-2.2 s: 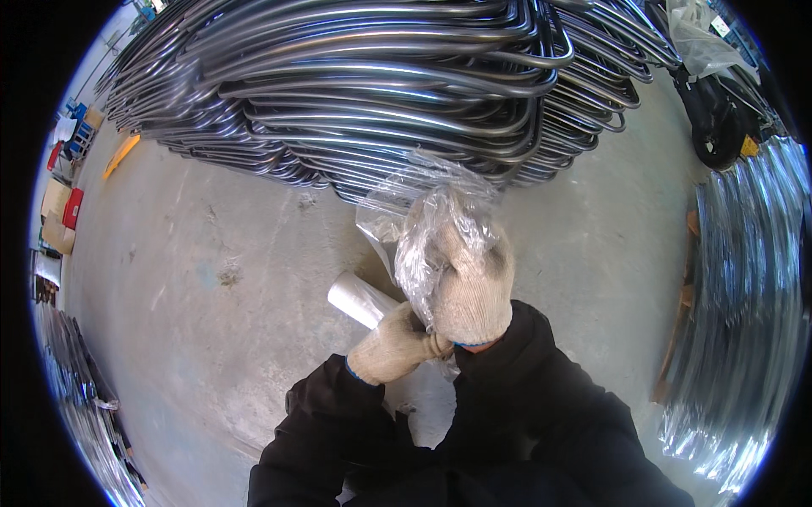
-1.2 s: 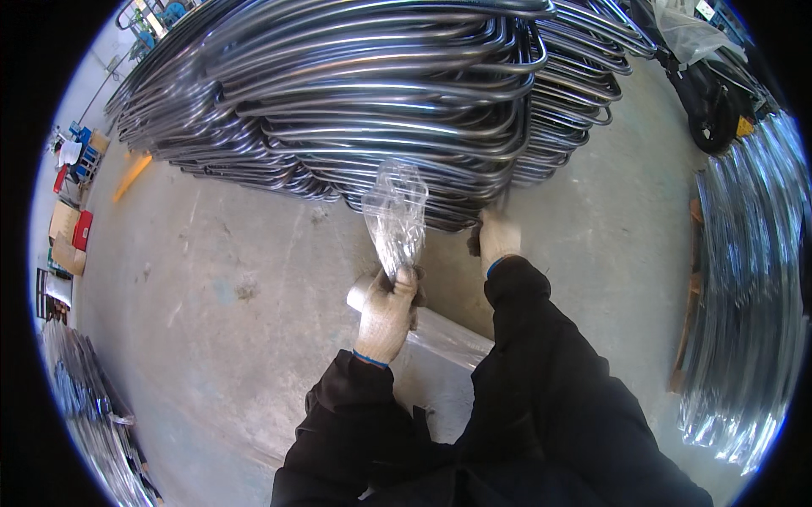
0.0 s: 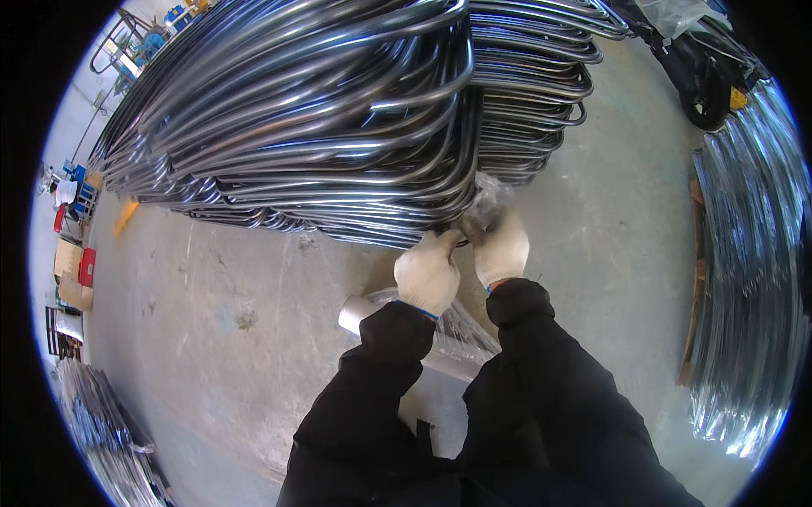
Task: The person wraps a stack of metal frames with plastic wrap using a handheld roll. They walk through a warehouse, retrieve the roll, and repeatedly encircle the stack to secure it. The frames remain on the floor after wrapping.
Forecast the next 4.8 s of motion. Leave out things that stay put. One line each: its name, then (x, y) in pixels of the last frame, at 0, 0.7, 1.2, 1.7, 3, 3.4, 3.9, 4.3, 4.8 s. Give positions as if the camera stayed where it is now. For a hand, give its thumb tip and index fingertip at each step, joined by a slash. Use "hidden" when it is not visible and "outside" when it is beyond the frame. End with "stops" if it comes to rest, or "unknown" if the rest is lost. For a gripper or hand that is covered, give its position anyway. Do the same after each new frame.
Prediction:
left hand: (446, 251)/(456, 236) (456, 254)/(454, 252) (441, 280)/(441, 246) (445, 284)/(453, 261) (454, 294)/(456, 282) (428, 278)/(425, 274) (430, 258)/(429, 255) (431, 262)/(432, 265) (447, 282)/(439, 277)
right hand: (471, 220)/(490, 216) (481, 251)/(485, 236) (468, 254)/(465, 259) (468, 282)/(470, 270) (453, 267)/(458, 261) (443, 265)/(454, 256) (445, 272)/(443, 256) (440, 276)/(436, 267) (520, 226)/(513, 232)

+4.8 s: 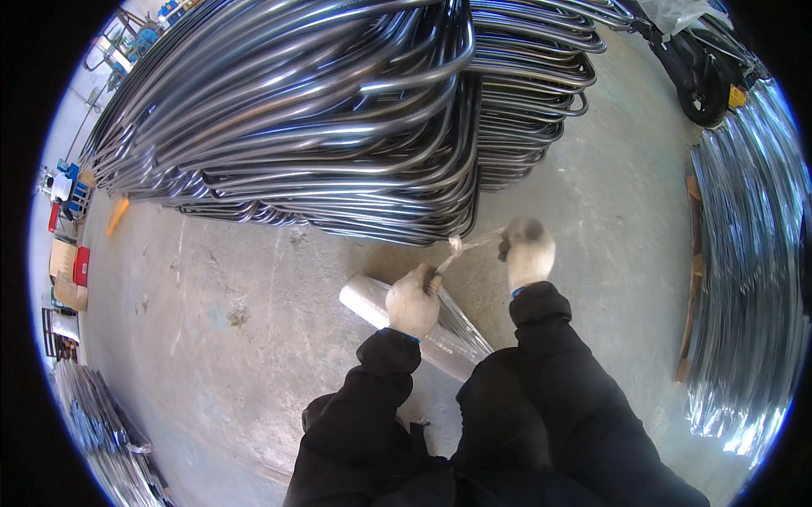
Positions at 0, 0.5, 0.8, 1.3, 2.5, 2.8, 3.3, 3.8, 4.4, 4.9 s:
roll of clear plastic wrap: (421, 335) (421, 335) (397, 342) (345, 318) (113, 395) (128, 373) (161, 337) (178, 267) (194, 283) (194, 283)
left hand: (440, 277)/(432, 272) (358, 268)/(354, 265) (338, 284)/(338, 281) (371, 353)/(368, 349) (133, 478)/(132, 466) (99, 430)/(102, 423) (74, 363)/(78, 358) (80, 334)/(84, 332) (54, 284)/(60, 284) (58, 243)/(63, 243)
right hand: (515, 220)/(508, 226) (516, 350)/(513, 326) (518, 377)/(512, 355) (504, 351)/(487, 323) (237, 398)/(265, 409) (230, 378)/(250, 385) (227, 347)/(241, 352) (222, 303)/(246, 311) (206, 335)/(232, 353) (70, 211)/(79, 206)

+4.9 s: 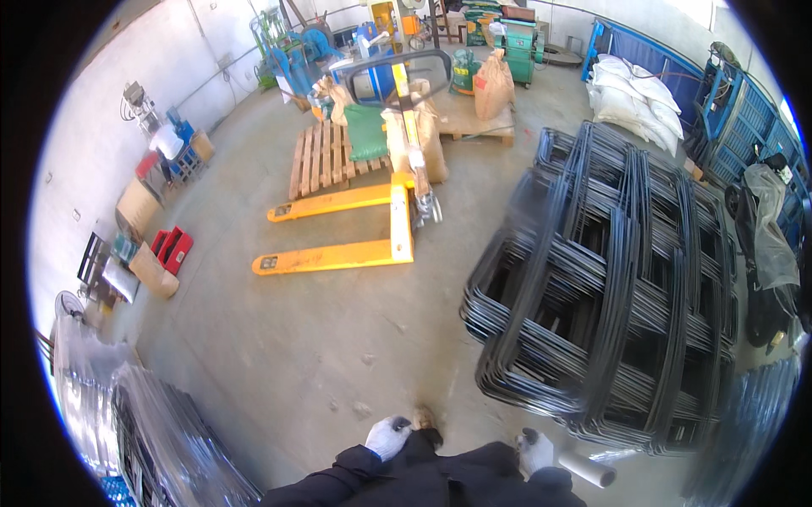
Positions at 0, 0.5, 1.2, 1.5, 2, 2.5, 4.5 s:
yellow pallet jack: (387, 224) (387, 224) (387, 224) (361, 103) (372, 91) (375, 84) (295, 227)
left hand: (408, 429)/(406, 424) (345, 265)/(347, 263) (341, 89)/(333, 83) (360, 81)/(355, 75) (415, 104)/(413, 95) (427, 98)/(425, 93) (335, 256)/(332, 263)
right hand: (519, 438)/(527, 432) (447, 296)/(453, 289) (428, 76)/(433, 66) (437, 57)/(436, 46) (422, 51)/(421, 47) (406, 45)/(404, 46) (263, 109)/(260, 107)

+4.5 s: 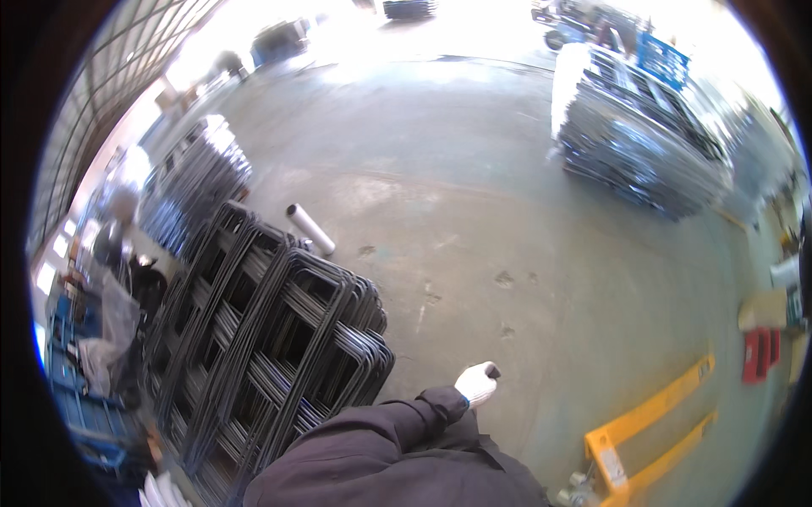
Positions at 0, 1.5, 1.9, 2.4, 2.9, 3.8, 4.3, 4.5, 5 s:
roll of clear plastic wrap: (311, 228) (311, 228) (311, 228) (311, 234) (315, 244) (353, 260) (367, 263) (383, 261) (434, 279)
left hand: (493, 381)/(499, 376) (320, 202)/(318, 203) (307, 203)/(297, 207) (309, 218)/(304, 221) (312, 230)/(306, 234) (319, 219)/(315, 233) (330, 235)/(326, 246) (344, 235)/(343, 248) (397, 278)/(403, 290)
right hand: outside (402, 167)/(404, 167) (380, 175)/(383, 176) (353, 198)/(357, 199) (338, 238)/(344, 238) (354, 241)/(364, 247) (369, 231)/(381, 235) (379, 228)/(389, 233) (430, 235)/(436, 237)

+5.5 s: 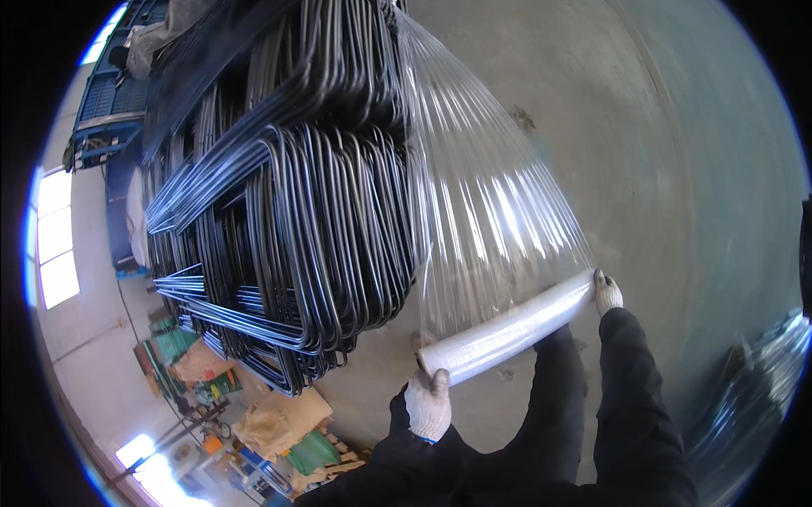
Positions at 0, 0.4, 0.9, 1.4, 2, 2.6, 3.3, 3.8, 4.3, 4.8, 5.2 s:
roll of clear plastic wrap: (510, 330) (465, 342) (393, 335) (370, 347) (402, 383) (359, 396) (304, 384) (283, 367) (261, 334) (241, 274) (229, 251)
left hand: (443, 371)/(434, 371) (408, 382)/(402, 370) (363, 374)/(340, 369) (335, 389)/(325, 377) (335, 404)/(330, 399) (292, 403)/(290, 397) (247, 377)/(249, 369) (234, 353)/(237, 346) (219, 332)/(222, 326) (201, 293)/(203, 283) (194, 286)/(194, 273)
right hand: (597, 269)/(602, 277) (550, 300)/(556, 307) (461, 299)/(468, 305) (440, 326)/(445, 333) (475, 379)/(476, 386) (423, 414)/(432, 420) (353, 419)/(359, 423) (320, 406)/(324, 408) (298, 371)/(301, 373) (276, 307)/(280, 307) (270, 276)/(273, 274)

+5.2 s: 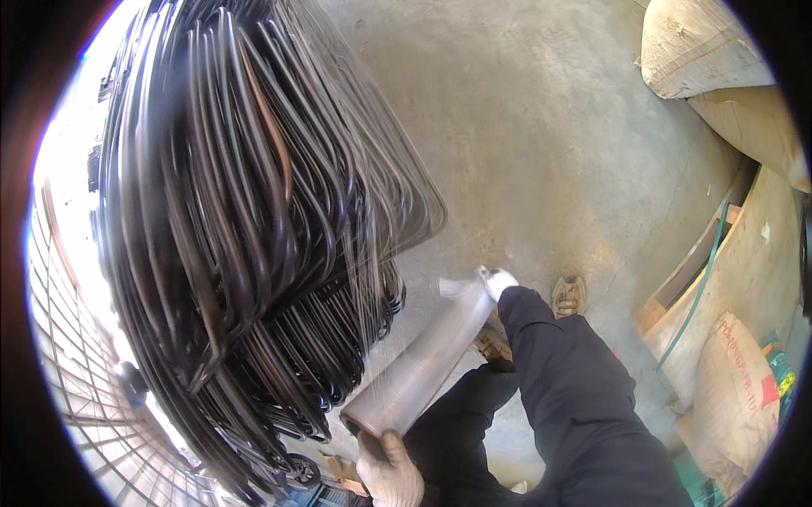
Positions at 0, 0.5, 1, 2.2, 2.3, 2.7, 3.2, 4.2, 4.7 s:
roll of clear plastic wrap: (419, 361) (422, 395) (417, 419) (361, 472) (357, 469) (318, 452) (280, 417) (212, 347) (204, 340)
left hand: (392, 432)/(364, 424) (384, 461)/(351, 443) (357, 482)/(343, 467) (295, 490)/(295, 481) (292, 482)/(292, 473) (263, 464)/(264, 455) (237, 422)/(237, 412) (192, 376)/(190, 371) (181, 368)/(180, 359)
right hand: (478, 266)/(489, 275) (491, 309)/(497, 317) (504, 352)/(513, 348) (450, 463)/(453, 462) (444, 467)/(449, 466) (396, 455)/(399, 452) (342, 429)/(350, 426) (265, 338)/(266, 333) (255, 335)/(259, 332)

